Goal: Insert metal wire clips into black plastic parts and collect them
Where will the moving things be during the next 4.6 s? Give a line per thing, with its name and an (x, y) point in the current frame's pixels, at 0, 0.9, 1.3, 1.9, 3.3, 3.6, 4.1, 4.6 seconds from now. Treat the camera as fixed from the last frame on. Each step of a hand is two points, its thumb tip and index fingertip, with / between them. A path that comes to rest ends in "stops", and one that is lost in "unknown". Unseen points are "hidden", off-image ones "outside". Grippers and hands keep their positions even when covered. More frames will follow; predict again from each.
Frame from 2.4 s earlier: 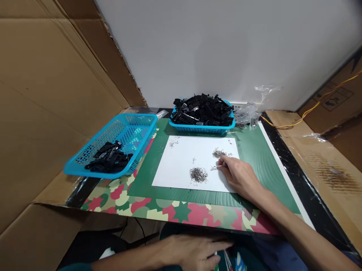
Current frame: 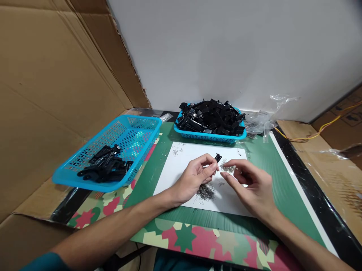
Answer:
long black plastic part: (217, 160) (216, 163) (220, 163) (222, 168) (230, 170) (230, 168) (230, 169) (227, 181)
thin metal pick tool: hidden (236, 189) (234, 194) (235, 197) (241, 191) (241, 189) (240, 189) (236, 187)
left hand: (219, 165)/(215, 171) (217, 168)/(221, 168) (222, 176)/(216, 162) (223, 179)/(218, 162) (227, 177)/(222, 166) (222, 169)/(222, 162) (222, 168)/(221, 165) (226, 187)/(225, 180)
right hand: (224, 173)/(224, 169) (228, 174)/(224, 175) (226, 178)/(222, 179) (230, 180)/(222, 180) (228, 183)/(225, 189) (229, 181)/(224, 180) (236, 175)/(227, 178) (232, 185)/(228, 185)

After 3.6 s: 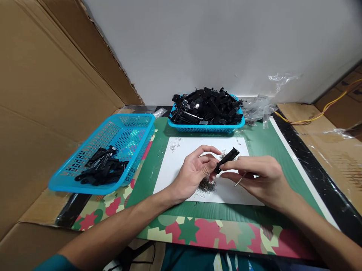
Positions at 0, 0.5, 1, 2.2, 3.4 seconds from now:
long black plastic part: (227, 160) (228, 161) (226, 172) (226, 186) hidden
thin metal pick tool: (239, 181) (239, 181) (235, 178) (231, 168) hidden
left hand: (219, 162)/(219, 154) (218, 160)/(218, 157) (225, 179)/(224, 172) (225, 181)/(223, 182) (202, 150)/(205, 151)
right hand: (227, 173)/(222, 173) (234, 167)/(225, 171) (231, 176)/(227, 176) (226, 173)/(229, 184) (189, 254)/(181, 259)

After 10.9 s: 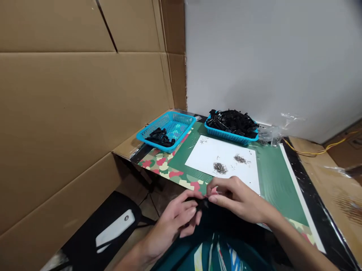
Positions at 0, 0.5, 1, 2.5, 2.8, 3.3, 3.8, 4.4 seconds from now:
long black plastic part: (203, 203) (248, 147) (245, 151) (243, 161) (247, 160) (241, 161) stops
thin metal pick tool: hidden hidden hidden (253, 150) (258, 146) (247, 159) hidden hidden
left hand: (196, 203)/(202, 198) (245, 138)/(248, 144) (244, 153)/(246, 151) (243, 164)/(241, 166) (243, 164)/(242, 163) (243, 165)/(241, 163) (241, 164)/(239, 164) (241, 165)/(238, 165)
right hand: (209, 194)/(211, 197) (257, 142)/(252, 151) (260, 143)/(254, 150) (246, 153)/(247, 158) (253, 147)/(252, 151) (246, 162)/(246, 166) (246, 162)/(249, 167) (246, 164)/(247, 169)

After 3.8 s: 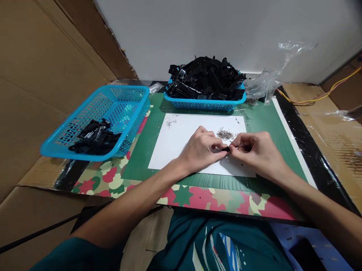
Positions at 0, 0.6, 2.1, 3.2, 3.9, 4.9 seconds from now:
long black plastic part: (225, 149) (225, 150) (226, 146) (205, 116) (224, 132) (221, 131)
left hand: (225, 151)/(223, 152) (226, 152)/(221, 153) (226, 150)/(222, 153) (204, 120)/(200, 118) (222, 140)/(230, 145) (221, 141)/(233, 138)
right hand: (232, 150)/(237, 156) (232, 152)/(234, 158) (230, 138)/(228, 145) (236, 134)/(236, 138) (241, 138)/(240, 143) (233, 139)/(233, 144)

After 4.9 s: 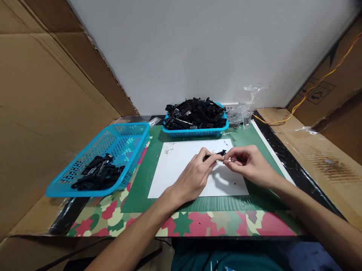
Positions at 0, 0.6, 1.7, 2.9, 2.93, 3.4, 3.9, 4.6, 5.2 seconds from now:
long black plastic part: (214, 155) (223, 169) (224, 170) (223, 171) (224, 170) (224, 170) (224, 168) (219, 157) hidden
thin metal pick tool: hidden hidden hidden hidden hidden hidden hidden (243, 139) (225, 155)
left hand: (215, 164)/(225, 160) (223, 174)/(225, 170) (225, 177)/(225, 172) (225, 177)/(225, 174) (225, 177)/(225, 174) (225, 178)/(225, 175) (223, 176)/(224, 175) (215, 165)/(220, 154) (174, 119)/(174, 117)
right hand: (224, 162)/(225, 166) (234, 167)/(237, 172) (233, 165)/(234, 170) (236, 152)/(231, 155) (236, 152)/(231, 155) (227, 153)/(233, 159) (226, 156)/(232, 162) (237, 144)/(236, 146) (227, 158)/(226, 164)

